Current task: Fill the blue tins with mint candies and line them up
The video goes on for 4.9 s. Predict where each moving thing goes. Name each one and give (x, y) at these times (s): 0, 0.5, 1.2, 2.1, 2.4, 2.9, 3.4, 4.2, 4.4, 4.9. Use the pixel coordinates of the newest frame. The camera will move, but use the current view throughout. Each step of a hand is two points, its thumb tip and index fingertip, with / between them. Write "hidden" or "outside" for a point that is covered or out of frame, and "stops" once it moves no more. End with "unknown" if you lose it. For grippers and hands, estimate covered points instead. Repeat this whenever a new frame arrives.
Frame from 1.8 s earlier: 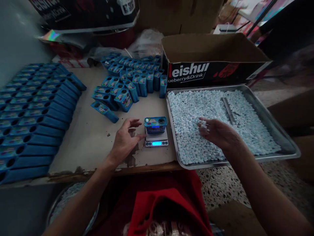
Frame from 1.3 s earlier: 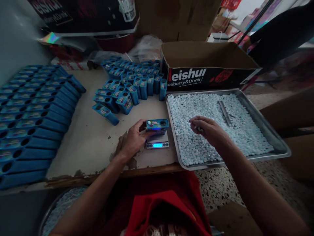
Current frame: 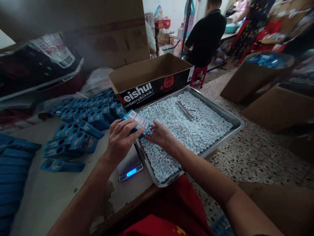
blue mint tin: (137, 121) (138, 124) (118, 155) (113, 159) stops
handful of white mint candies: (150, 131) (153, 135) (151, 130) (152, 138) (150, 137) (140, 141) (122, 147) (153, 133) (143, 140) (117, 141)
left hand: (135, 131)/(145, 129) (134, 134)/(145, 134) (119, 161)/(114, 152) (77, 181)/(72, 175) (89, 179)/(83, 173) (103, 170)/(95, 161) (108, 168)/(99, 156) (97, 177)/(93, 168) (102, 177)/(95, 165) (118, 164)/(105, 150)
right hand: (154, 120)/(149, 122) (150, 121)/(145, 124) (145, 126)/(145, 125) (145, 134)/(147, 134) (145, 135)/(146, 131) (132, 136)/(136, 137) (120, 153)/(117, 152) (147, 130)/(148, 127) (137, 138)/(139, 136) (111, 138)/(114, 137)

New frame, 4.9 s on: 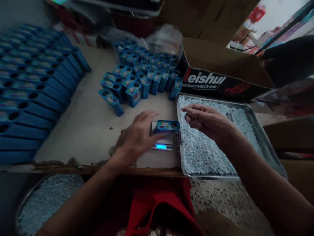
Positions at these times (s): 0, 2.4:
handful of white mint candies: (189, 117) (196, 134)
left hand: (166, 134)/(162, 115) (111, 107)/(111, 94)
right hand: (187, 111)/(185, 112) (194, 128)/(195, 127)

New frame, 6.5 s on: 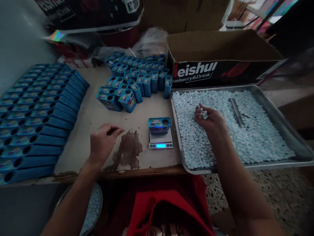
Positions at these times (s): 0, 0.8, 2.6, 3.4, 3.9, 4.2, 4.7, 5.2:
blue mint tin: (108, 102) (108, 102) (109, 101) (161, 130) stops
handful of white mint candies: (203, 113) (204, 113) (193, 115) (202, 115) (208, 116) (212, 124) (192, 123) (172, 121)
left hand: (126, 128)/(123, 129) (143, 126)/(132, 109) (108, 104)/(102, 95) (164, 136)/(157, 126) (121, 136)/(119, 129) (123, 134)/(121, 131) (142, 136)/(135, 123) (145, 136)/(139, 125)
right hand: (199, 108)/(202, 104) (203, 106)/(206, 102) (193, 112)/(197, 109) unknown

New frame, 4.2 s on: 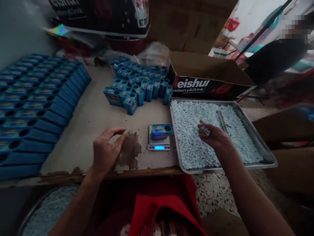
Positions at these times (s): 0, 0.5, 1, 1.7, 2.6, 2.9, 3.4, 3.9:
handful of white mint candies: (204, 130) (190, 127) (173, 125) (197, 115) (188, 116) (187, 117) (172, 124) (179, 114)
left hand: (125, 134)/(124, 130) (145, 136)/(138, 124) (147, 137)/(140, 126) (140, 137)/(136, 130) (147, 137)/(137, 127) (155, 137)/(147, 124) (164, 136)/(157, 124) (154, 139)/(145, 127)
right hand: (200, 123)/(202, 121) (186, 121)/(186, 121) (166, 129)/(165, 128) (193, 107)/(198, 111) (186, 113)/(187, 107) (184, 111)/(185, 110) (169, 121)/(167, 121) (180, 110)/(177, 110)

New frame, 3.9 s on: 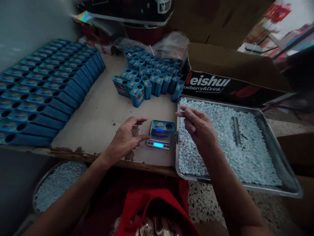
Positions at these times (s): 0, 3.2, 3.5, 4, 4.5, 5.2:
blue mint tin: (137, 94) (137, 94) (137, 94) (163, 127) (185, 120) (199, 115)
handful of white mint candies: (184, 113) hidden (207, 135) (204, 134) (200, 131) (195, 128)
left hand: (152, 135)/(146, 121) (110, 107)/(108, 95) (115, 120)/(125, 106) (156, 136)/(163, 113) (182, 118)/(191, 120) (204, 110)/(208, 114)
right hand: (185, 109)/(182, 108) (200, 140)/(199, 136) (204, 134)/(205, 134) (195, 136)/(200, 135) (201, 119)/(192, 120) (205, 121)/(202, 119)

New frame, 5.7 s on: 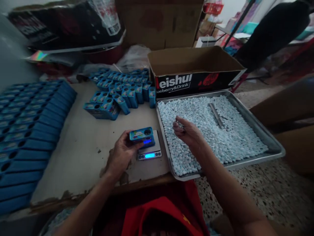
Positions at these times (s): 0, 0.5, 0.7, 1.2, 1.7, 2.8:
handful of white mint candies: (179, 127) (186, 133) (188, 133) (179, 127) (155, 125) (181, 131)
left hand: (145, 141)/(137, 132) (115, 149)/(108, 138) (97, 154)/(89, 143) (100, 153)/(93, 143) (120, 152)/(117, 143) (126, 147)/(123, 137)
right hand: (174, 117)/(179, 120) (179, 125)/(180, 127) (179, 126)/(183, 128) (173, 124)/(174, 122) (144, 129)/(150, 129) (175, 127)/(175, 125)

